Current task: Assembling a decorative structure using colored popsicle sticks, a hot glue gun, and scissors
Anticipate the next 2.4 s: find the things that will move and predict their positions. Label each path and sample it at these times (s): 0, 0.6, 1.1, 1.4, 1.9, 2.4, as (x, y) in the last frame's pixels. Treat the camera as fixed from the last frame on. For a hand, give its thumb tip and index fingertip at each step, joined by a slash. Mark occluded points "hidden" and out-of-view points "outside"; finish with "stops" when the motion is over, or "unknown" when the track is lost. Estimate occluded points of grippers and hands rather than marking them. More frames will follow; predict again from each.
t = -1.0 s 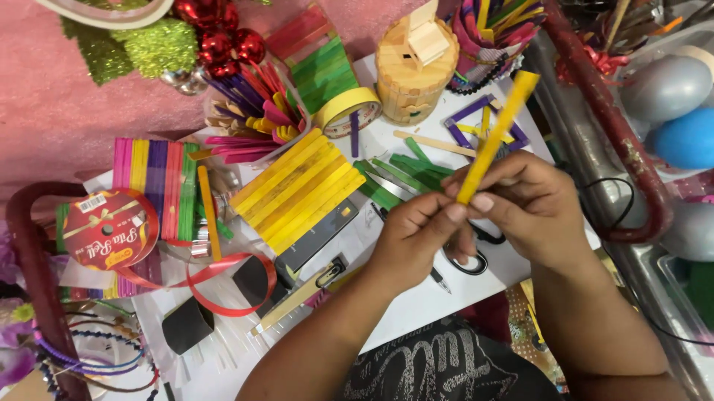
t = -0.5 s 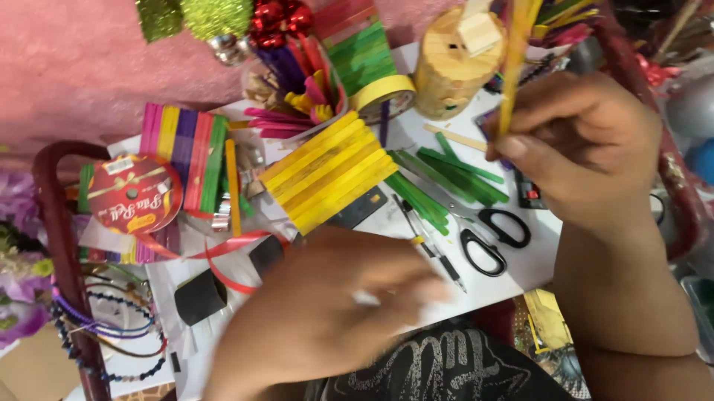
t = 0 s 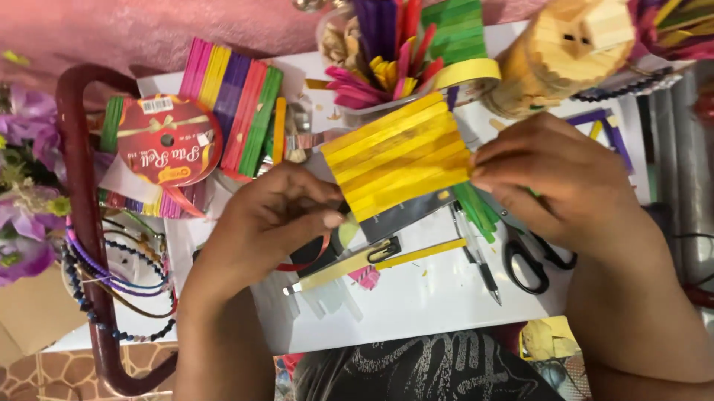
yellow popsicle stick: (414, 195) (406, 208) stops
left hand: (336, 219)/(326, 206) (352, 238)/(368, 188) (350, 234)/(368, 198) (349, 231)/(367, 198) (351, 225)/(368, 208) (352, 224)/(365, 220)
right hand: (480, 184)/(476, 181) (473, 200)/(458, 188) (475, 197)/(459, 184) (475, 202)/(461, 187) stops

